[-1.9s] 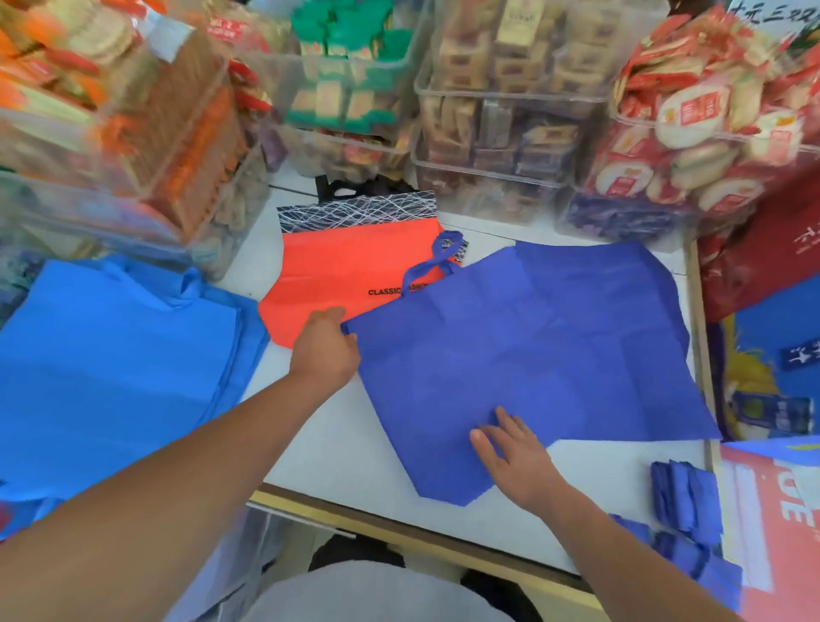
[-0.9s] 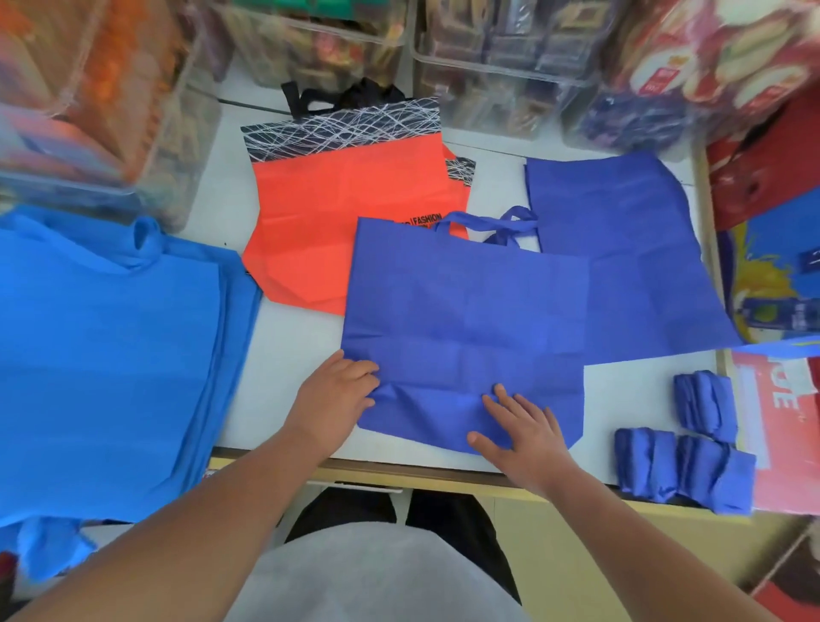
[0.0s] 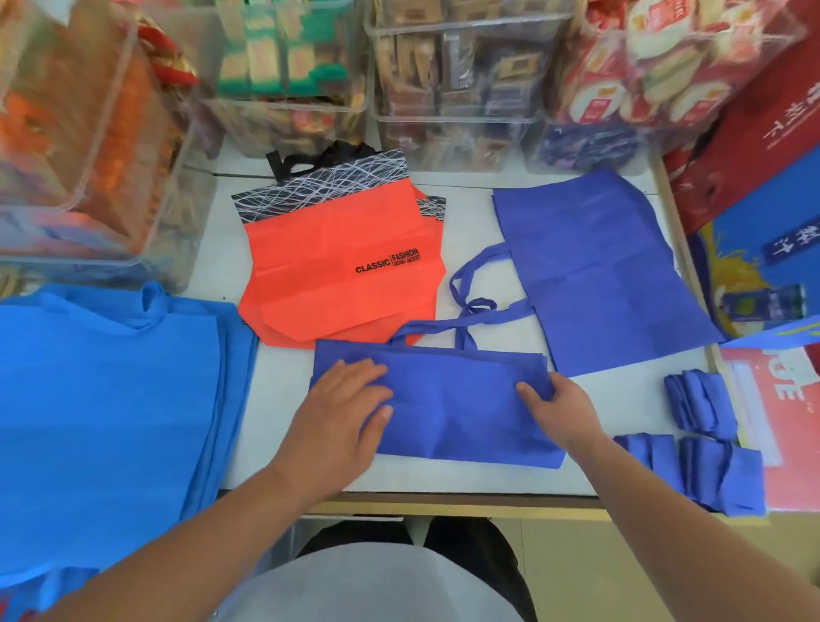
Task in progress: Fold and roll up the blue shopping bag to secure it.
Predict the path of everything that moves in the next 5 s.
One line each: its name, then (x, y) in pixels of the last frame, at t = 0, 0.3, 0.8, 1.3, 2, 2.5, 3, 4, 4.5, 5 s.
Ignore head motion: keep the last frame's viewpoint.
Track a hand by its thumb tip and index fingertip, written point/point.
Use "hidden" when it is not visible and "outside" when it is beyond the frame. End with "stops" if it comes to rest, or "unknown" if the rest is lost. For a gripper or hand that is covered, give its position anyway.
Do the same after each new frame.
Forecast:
dark blue shopping bag: (438, 403) (425, 407) (418, 403) (417, 406) (431, 405) (431, 399) (431, 402) (458, 372) (473, 361) (471, 357)
left hand: (382, 409)/(387, 396) (380, 443)/(383, 407) (357, 459)/(362, 431) (341, 446)/(347, 438) (391, 418)/(385, 390) (380, 422)/(401, 386) (337, 442)/(360, 412) (376, 455)/(387, 445) (433, 476)/(418, 430) (400, 451)/(405, 440)
right hand: (523, 384)/(540, 398) (512, 362)/(532, 365) (458, 437)/(463, 390) (472, 469)/(475, 437) (485, 381)/(497, 385) (496, 371)/(511, 378) (488, 402)/(495, 366) (518, 310)/(542, 307) (440, 414)/(441, 398) (445, 445)/(433, 410)

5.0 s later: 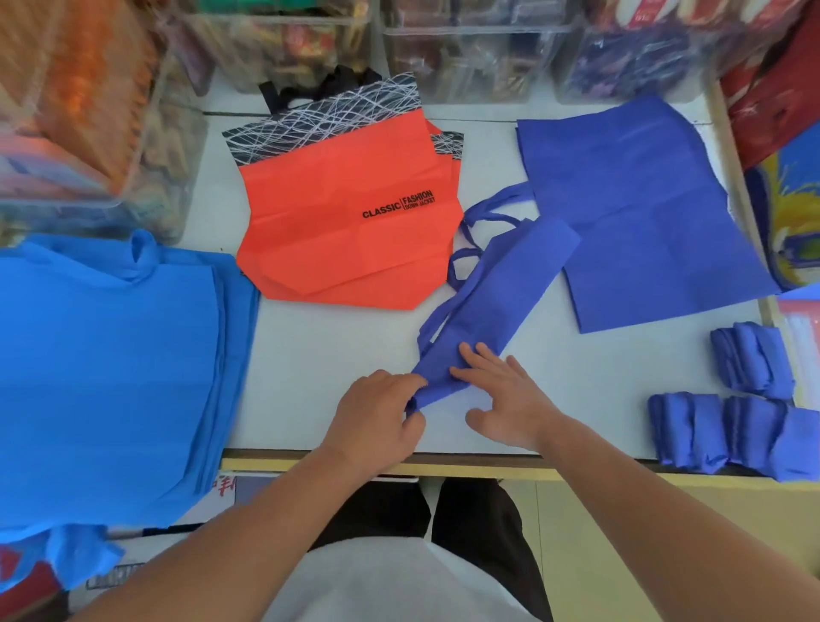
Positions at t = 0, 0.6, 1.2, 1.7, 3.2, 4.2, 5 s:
dark blue shopping bag: (493, 308) (517, 365) (506, 359) (498, 359) (463, 368) (456, 368) (450, 367)
left hand: (415, 410)/(420, 398) (482, 386)/(479, 386) (490, 406)/(497, 384) (489, 392)/(485, 390) (397, 389)/(411, 388) (392, 365)/(377, 379) (375, 410)/(371, 404)
right hand: (464, 404)/(450, 367) (538, 369)/(514, 394) (516, 315)/(527, 299) (503, 326)/(516, 319) (459, 364)/(468, 325) (440, 362)/(459, 332) (432, 367)/(454, 331)

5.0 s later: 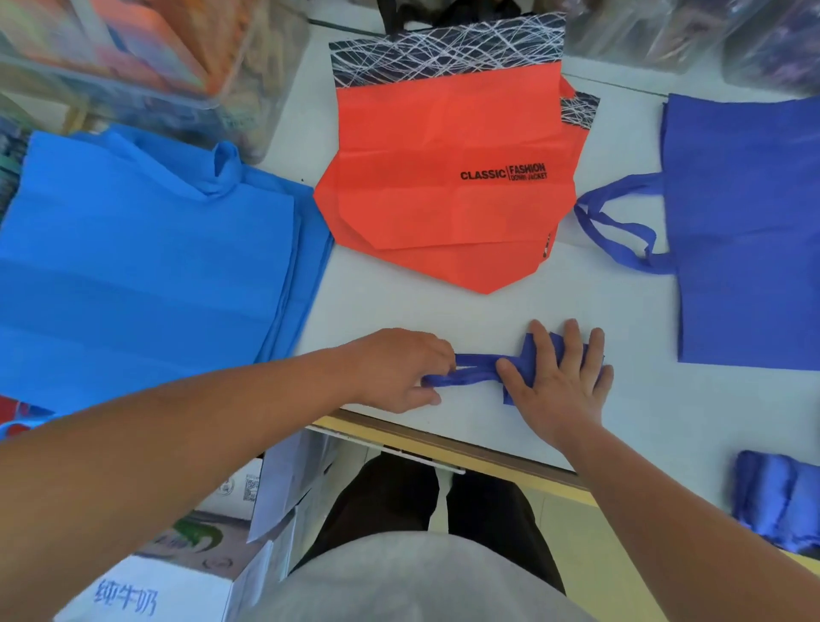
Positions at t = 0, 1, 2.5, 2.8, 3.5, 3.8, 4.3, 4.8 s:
dark blue shopping bag: (528, 367) (543, 366) outside outside outside outside outside outside
left hand: (438, 393)/(434, 385) (484, 340)/(469, 360) outside outside (763, 454)/(690, 462) (800, 461)/(794, 448) outside outside
right hand: (506, 360)/(535, 326) (515, 361)/(536, 329) (797, 513)/outside outside outside outside outside outside

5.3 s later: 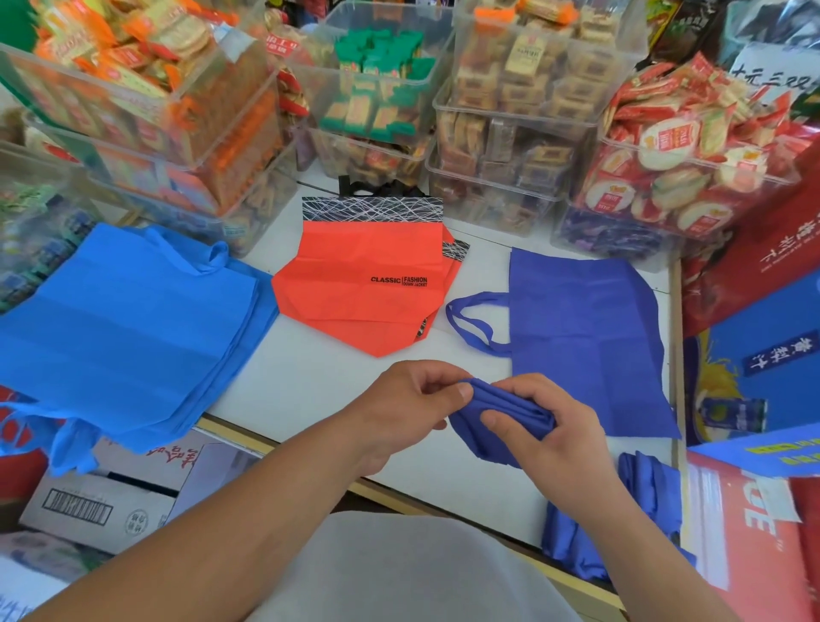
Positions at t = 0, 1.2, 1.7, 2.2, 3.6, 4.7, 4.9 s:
dark blue shopping bag: (500, 422) (484, 432) (491, 414) (482, 430) (604, 481) (588, 466) (588, 466)
dark blue shopping bag: (589, 341) (589, 341) (589, 341) (589, 341) hidden (615, 340) (612, 327)
left hand: (466, 385)/(476, 381) (459, 409)/(467, 409) (447, 395)/(454, 383) (465, 392)/(472, 374) (602, 480)/(592, 474) (561, 384)/(557, 390) (550, 332)/(553, 333)
right hand: (485, 414)/(489, 398) (483, 421)/(472, 413) (478, 419)/(487, 390) (477, 403)/(487, 386) (659, 474)/(645, 474) (658, 394)/(672, 381) (661, 371)/(669, 362)

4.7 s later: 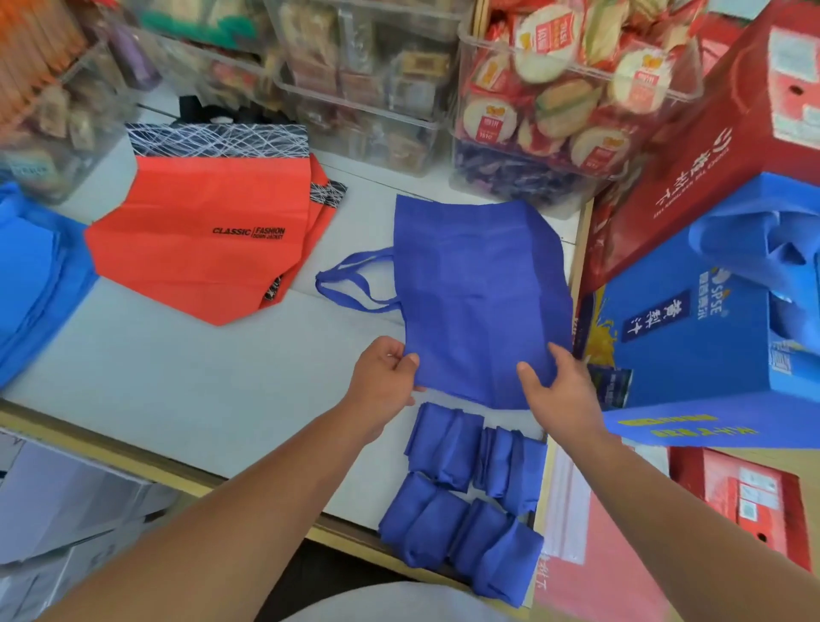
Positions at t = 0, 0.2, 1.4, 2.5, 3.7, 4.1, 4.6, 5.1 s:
dark blue shopping bag: (480, 301) (468, 286) (226, 341) (161, 357) (223, 370) (217, 376) (199, 381) (214, 385)
left hand: (411, 354)/(407, 361) (380, 295)/(382, 297) (154, 419)/(177, 371) (88, 265)/(95, 290) (148, 403)/(160, 384) (148, 407)/(144, 402) (135, 395)/(121, 395) (121, 381)/(161, 360)
right hand: (521, 364)/(547, 347) (522, 339)/(540, 326) (200, 414)/(240, 403) (263, 389)/(276, 403) (221, 418)/(257, 398) (204, 430)/(247, 404) (209, 446)/(249, 404) (293, 397)/(335, 401)

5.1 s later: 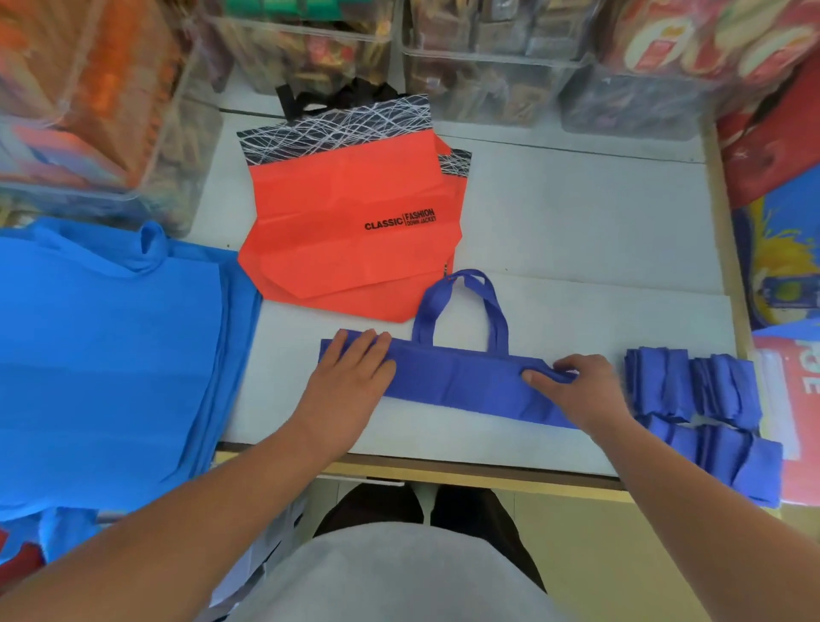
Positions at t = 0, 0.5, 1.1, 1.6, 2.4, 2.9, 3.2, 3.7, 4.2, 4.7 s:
dark blue shopping bag: (455, 378) (461, 373) (514, 339) (521, 333) (527, 358) (529, 394) (518, 384) (494, 382) (492, 372) (492, 373)
left hand: (350, 397)/(375, 369) (387, 390)/(389, 355) (449, 430)/(452, 401) (441, 430)/(446, 413) (462, 436)/(452, 412) (515, 422)/(502, 416) (497, 383)/(481, 381) (482, 427)/(484, 406) (484, 418)/(483, 397) (491, 360)/(457, 357)
right hand: (525, 373)/(551, 368) (554, 360)/(578, 376) (551, 322)/(589, 289) (483, 404)/(474, 386) (470, 425)/(475, 419) (553, 399)/(539, 431) (546, 356)/(546, 359) (498, 337)/(497, 313) (490, 336)/(494, 323) (502, 361)/(501, 344)

